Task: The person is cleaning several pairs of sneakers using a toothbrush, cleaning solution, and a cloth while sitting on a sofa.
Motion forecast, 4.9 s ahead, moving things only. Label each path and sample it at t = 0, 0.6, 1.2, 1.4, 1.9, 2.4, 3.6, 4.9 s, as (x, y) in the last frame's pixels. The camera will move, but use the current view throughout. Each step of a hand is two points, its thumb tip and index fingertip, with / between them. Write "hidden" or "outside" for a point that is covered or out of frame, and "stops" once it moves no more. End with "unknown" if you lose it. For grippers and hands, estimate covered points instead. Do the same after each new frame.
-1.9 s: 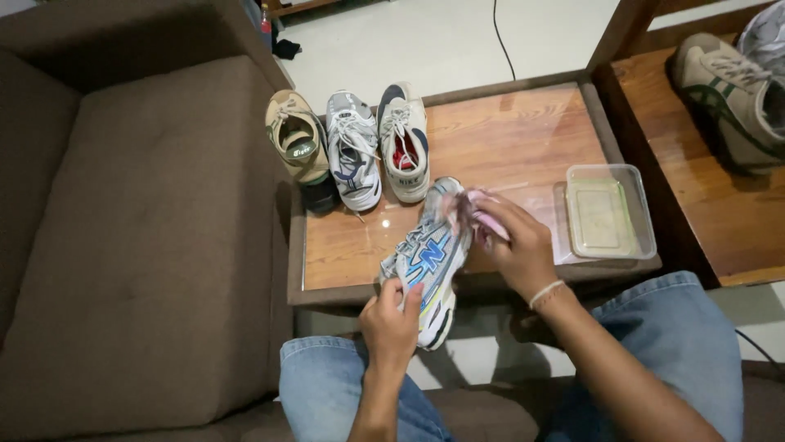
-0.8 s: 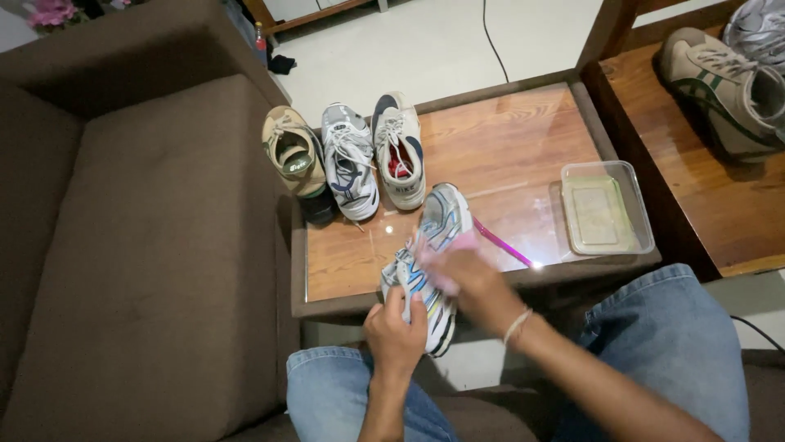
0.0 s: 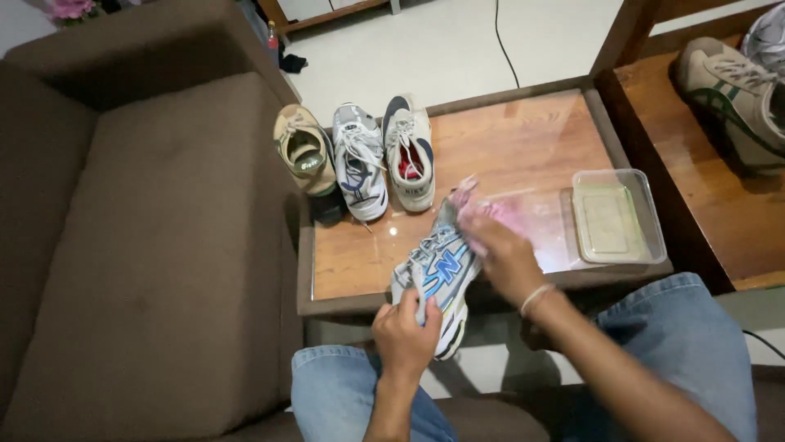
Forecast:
silver and blue New Balance sneaker: (443, 270) (431, 258) (425, 267) (432, 269) (450, 292) (437, 273) (419, 266) (469, 254)
pink patterned cloth: (483, 215) (447, 284) (442, 321) (440, 308) (475, 254) (449, 289) (510, 168) (510, 168)
pink toothbrush: (511, 250) (511, 250) (511, 250) (511, 250) (511, 250) (511, 250) (520, 232) (643, 233)
left hand: (430, 300)/(420, 300) (401, 298)/(399, 297) (394, 288)/(402, 306) (408, 288)/(404, 312) (400, 288)/(418, 289) (386, 290)/(413, 281) (407, 294)/(400, 313) (492, 299)/(473, 278)
right hand: (472, 242)/(459, 223) (440, 326)/(423, 313) (417, 366)/(414, 358) (450, 314)/(429, 305) (470, 293)/(454, 280) (473, 315)/(461, 303) (519, 249)/(522, 242) (636, 270)/(631, 240)

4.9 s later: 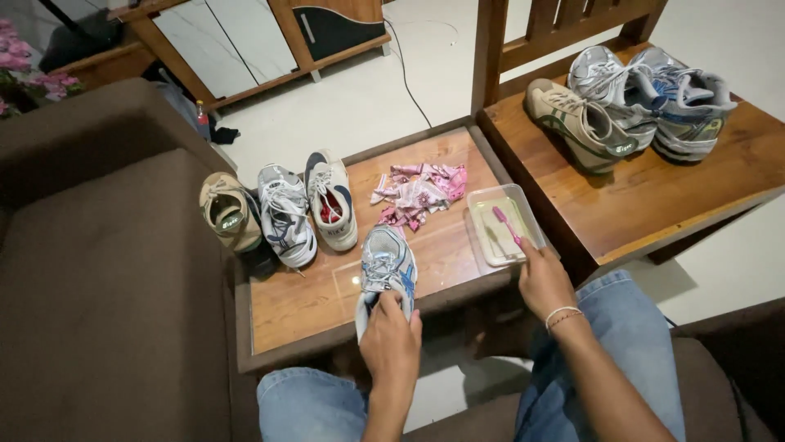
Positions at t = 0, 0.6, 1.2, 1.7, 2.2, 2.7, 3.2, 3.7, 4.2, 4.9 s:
silver and blue New Balance sneaker: (388, 277) (384, 288) (379, 327) outside outside outside outside outside outside outside
pink toothbrush: (513, 232) (447, 263) (407, 362) outside outside outside outside outside outside outside
left hand: (416, 314)/(394, 298) (408, 321)/(395, 339) (352, 346)/(359, 379) outside outside outside outside outside outside outside
right hand: (527, 265)/(520, 241) (481, 285)/(456, 258) (442, 343)/(421, 320) outside outside outside outside outside outside outside

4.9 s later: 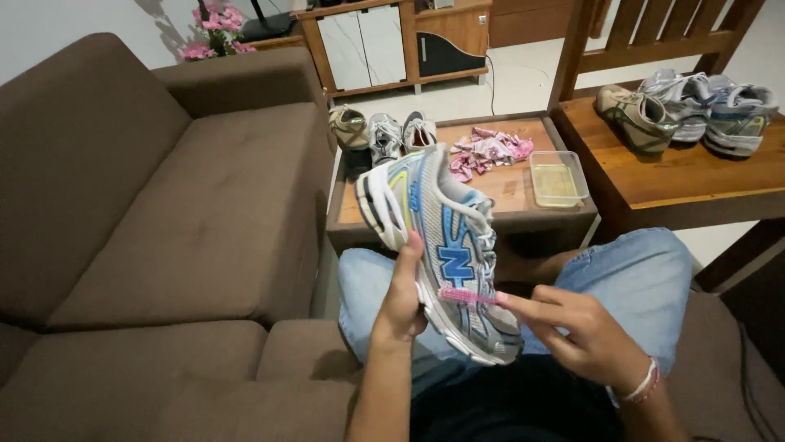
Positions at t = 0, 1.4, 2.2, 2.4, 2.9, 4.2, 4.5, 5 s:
pink toothbrush: (493, 300) (515, 254) (505, 268) (508, 263) (509, 264) (523, 270) (510, 293) (518, 283)
left hand: (416, 234)/(449, 218) (442, 245)/(476, 238) (417, 236)/(447, 216) (424, 239)/(451, 219) stops
right hand: (528, 315)/(505, 285) (545, 289)/(522, 254) (534, 306)/(510, 277) (533, 295)/(514, 262) (533, 296)/(515, 263) (545, 309)/(525, 274) (542, 322)/(516, 293) (550, 322)/(524, 293)

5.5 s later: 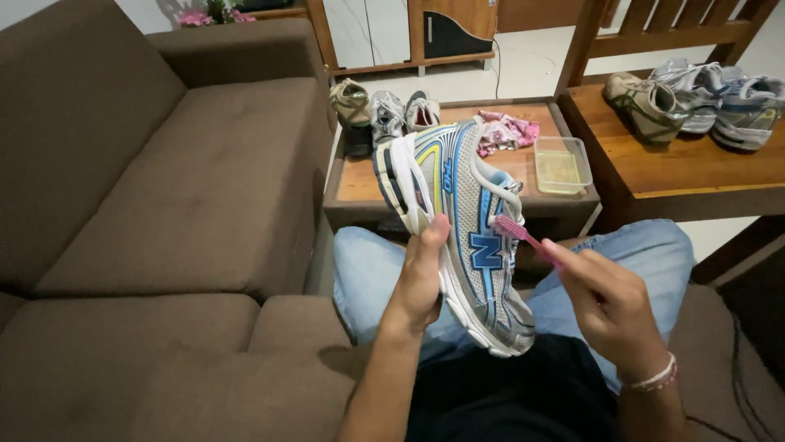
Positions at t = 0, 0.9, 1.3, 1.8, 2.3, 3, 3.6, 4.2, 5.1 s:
silver and blue New Balance sneaker: (461, 233) (483, 223) (484, 225) (448, 229) (447, 233) (446, 232) (442, 228) (455, 239) (457, 239)
pink toothbrush: (537, 246) (554, 215) (537, 223) (501, 260) (501, 283) (517, 264) (520, 264) (527, 256) (516, 261)
left hand: (440, 215)/(470, 197) (498, 247)/(483, 196) (500, 252)/(481, 206) (418, 217)/(460, 198) (417, 212)/(453, 192) (415, 211)/(452, 187) (405, 208)/(445, 187) (434, 214)/(465, 196) (431, 210)/(467, 189)
right hand: (557, 285)/(539, 254) (574, 254)/(563, 218) (562, 253)/(552, 219) (536, 283)/(521, 252) (537, 297)/(517, 267) (540, 292)/(520, 260) (546, 293)/(528, 262) (555, 286)/(536, 258) (545, 287)/(530, 253)

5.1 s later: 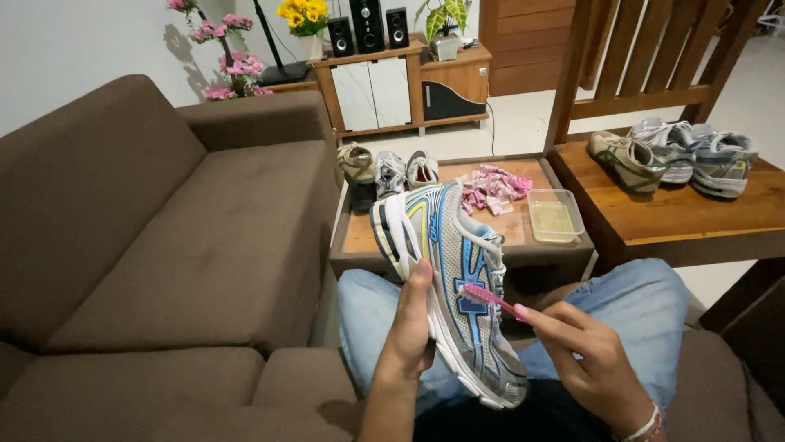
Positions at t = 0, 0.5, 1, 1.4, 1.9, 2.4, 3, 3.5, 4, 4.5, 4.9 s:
silver and blue New Balance sneaker: (450, 287) (446, 274) (455, 269) (446, 278) (463, 284) (460, 280) (475, 270) (462, 275) (439, 283) (424, 287) (406, 286)
pink toothbrush: (508, 307) (505, 306) (559, 309) (511, 284) (512, 305) (511, 301) (518, 279) (502, 307) (513, 297) (509, 342) (515, 361)
left hand: (425, 260)/(458, 241) (419, 249)/(451, 231) (427, 241)/(459, 227) (416, 255)/(447, 238) (429, 265)/(453, 260) (444, 274)/(451, 245) (486, 296)/(461, 241) (445, 285)/(464, 258) (394, 263)/(440, 244) (381, 275)/(409, 249) (365, 279)/(385, 245)
right hand: (537, 332)/(519, 300) (539, 333)/(516, 298) (580, 337)/(569, 305) (538, 313)/(521, 279) (540, 329)/(521, 300) (543, 321)/(528, 289) (546, 302)/(536, 270) (536, 332)/(515, 303) (539, 334)/(524, 300) (550, 366)/(516, 342) (562, 368)/(521, 347)

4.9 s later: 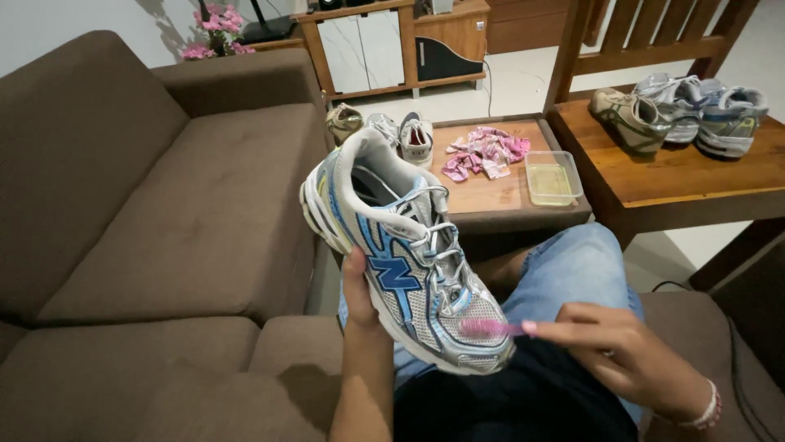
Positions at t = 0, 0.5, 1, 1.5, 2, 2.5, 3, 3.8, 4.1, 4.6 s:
silver and blue New Balance sneaker: (402, 255) (436, 257) (433, 251) (432, 248) (403, 235) (398, 238) (408, 242) (448, 232) stops
pink toothbrush: (515, 329) (498, 290) (497, 315) (494, 324) (574, 210) (570, 182) (587, 180) (492, 237) (500, 229) (489, 238)
left hand: (359, 249)/(379, 212) (408, 243)/(436, 220) (419, 243)/(421, 219) (414, 237)/(427, 209) (377, 218)/(405, 207) (375, 226)/(392, 215) (390, 228)/(401, 216) (467, 237)/(452, 204) (479, 242)/(430, 196) (437, 256)/(441, 204)
right hand: (563, 335)/(522, 315) (550, 310)/(520, 289) (549, 319)/(508, 306) (545, 327)/(506, 309) (590, 240)/(576, 211) (570, 204)/(561, 188) (583, 199)/(585, 185) (547, 246)/(511, 226) (543, 243)/(512, 223) (529, 261)/(510, 230)

